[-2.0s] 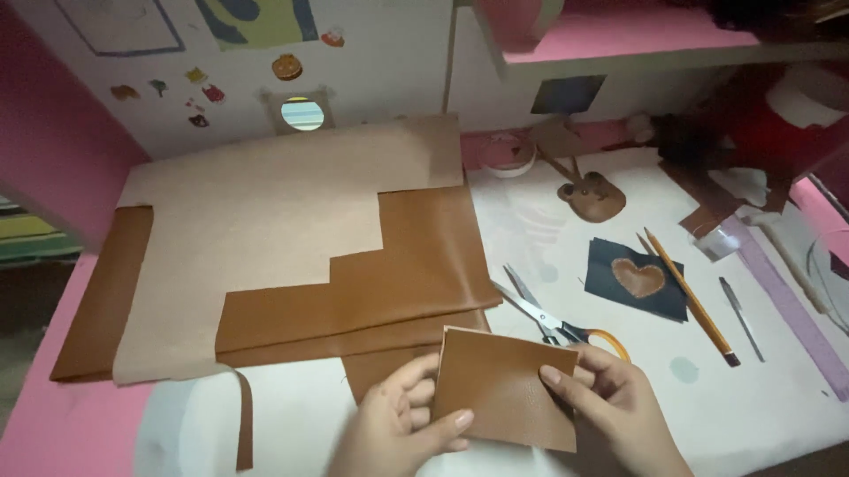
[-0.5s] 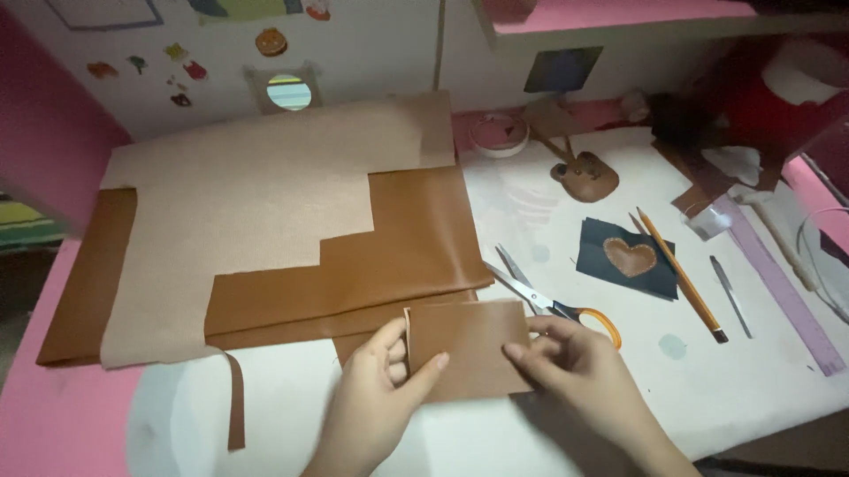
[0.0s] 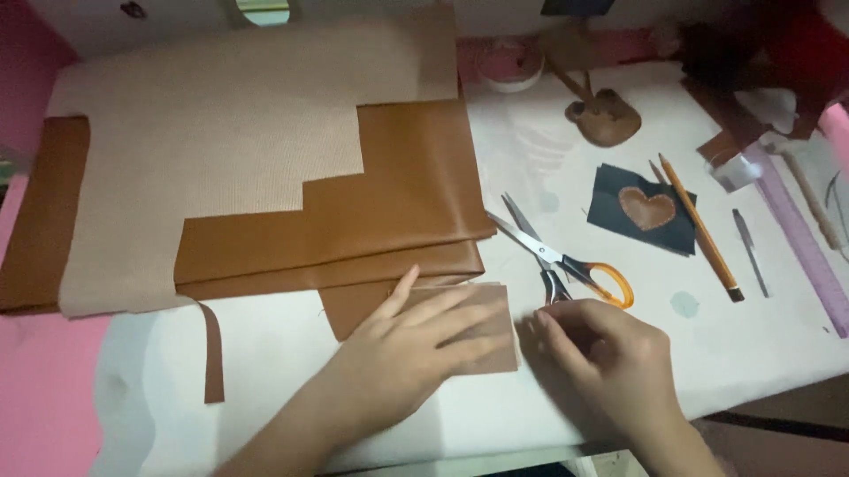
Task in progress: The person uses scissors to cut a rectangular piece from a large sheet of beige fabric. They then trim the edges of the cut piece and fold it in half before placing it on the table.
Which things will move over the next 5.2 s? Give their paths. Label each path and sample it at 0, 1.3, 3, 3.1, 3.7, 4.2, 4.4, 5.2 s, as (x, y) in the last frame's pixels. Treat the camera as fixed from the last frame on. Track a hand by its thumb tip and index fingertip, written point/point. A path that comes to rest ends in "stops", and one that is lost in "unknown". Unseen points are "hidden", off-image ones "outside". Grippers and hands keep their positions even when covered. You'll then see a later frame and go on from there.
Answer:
small brown leather rectangle: (467, 329) (409, 351) (409, 351) (409, 351) (409, 351) (458, 325) (402, 261) (482, 216)
large folded brown and beige leather sheet: (252, 179) (255, 194) (160, 238) (174, 234) (170, 221) stops
left hand: (448, 357)/(489, 336) (43, 206)/(50, 244) outside outside (346, 325)/(355, 285) (435, 338)/(418, 310) (395, 286)/(391, 277) (472, 247)/(469, 200)
right hand: (542, 326)/(543, 324) (423, 245)/(462, 194) (324, 152)/(330, 101) (326, 156)/(335, 102) (511, 269)/(511, 273) (569, 305)/(585, 287) (572, 291)/(598, 260) (513, 244)/(505, 228)

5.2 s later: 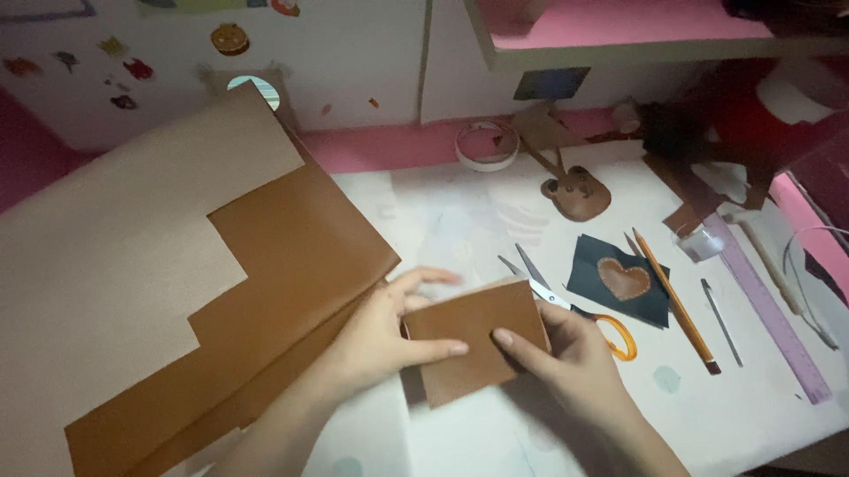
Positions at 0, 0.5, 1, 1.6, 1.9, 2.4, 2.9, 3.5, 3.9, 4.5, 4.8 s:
small brown leather rectangle: (478, 341) (474, 299) (471, 297) (476, 307) (474, 306) (476, 305) (480, 303) (494, 319) (498, 336) (472, 360) (480, 374)
left hand: (466, 349)/(460, 295) (447, 293)/(455, 285) (443, 292)/(453, 301) (443, 290)/(416, 319) (436, 287)/(404, 322) (433, 289)/(403, 324) (435, 289)/(404, 323) (445, 299)/(455, 309) (449, 305)/(427, 328) (437, 290)/(458, 347) (474, 337)/(464, 363)
right hand: (505, 337)/(495, 315) (513, 301)/(494, 300) (523, 298)/(500, 312) (524, 305)/(512, 298) (523, 305)/(510, 297) (527, 302)/(511, 306) (530, 295)/(510, 307) (537, 298)/(534, 327) (545, 305)/(530, 326) (524, 351)/(513, 338) (482, 406)/(480, 398)

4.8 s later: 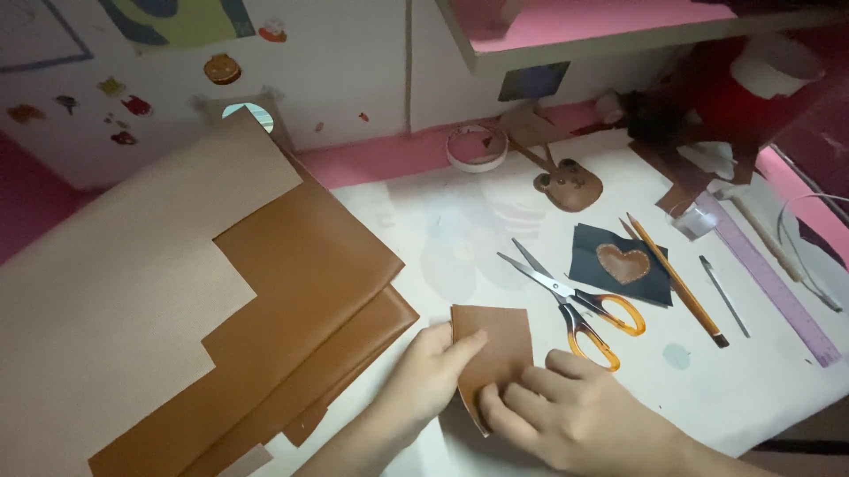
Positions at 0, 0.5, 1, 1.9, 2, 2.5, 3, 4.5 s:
small brown leather rectangle: (492, 360) (481, 351) (493, 359) (492, 379) (493, 383) (487, 386) (472, 399) (474, 321)
left hand: (483, 333)/(476, 359) (463, 320)/(464, 354) (476, 317)/(501, 324) (485, 333)/(506, 344) (484, 331)/(502, 345) (491, 331)/(493, 347) (501, 361)/(496, 362) (462, 296)/(454, 296)
right hand: (498, 397)/(495, 389) (489, 409)/(493, 392) (527, 308)/(517, 318) (522, 346)/(531, 356) (521, 351)/(530, 366) (516, 358)/(545, 382) (512, 373)/(512, 383) (516, 330)/(513, 338)

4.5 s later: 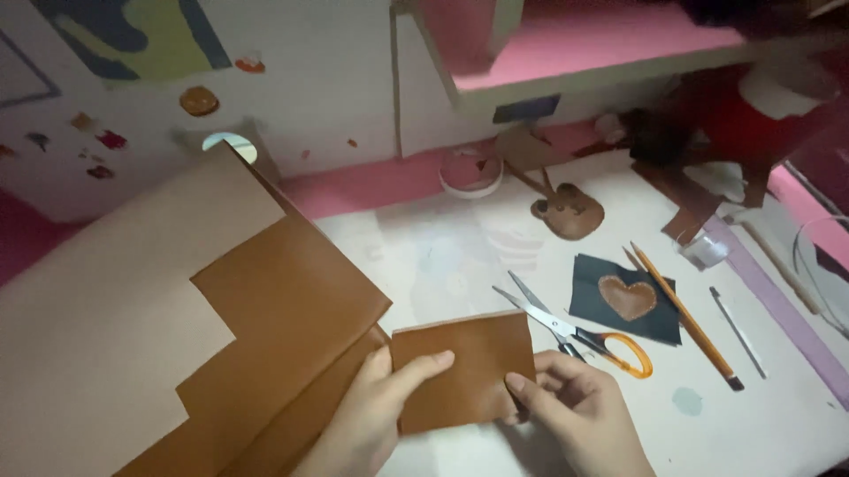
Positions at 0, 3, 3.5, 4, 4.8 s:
orange and black scissors: (561, 329) (553, 411) (553, 408) (553, 405) (542, 374)
left hand: (450, 350)/(442, 345) (440, 365)/(433, 364) (443, 362)/(439, 357) (447, 358)/(448, 352) (451, 366)/(451, 359)
right hand: (511, 381)/(509, 389) outside/(541, 465) unknown

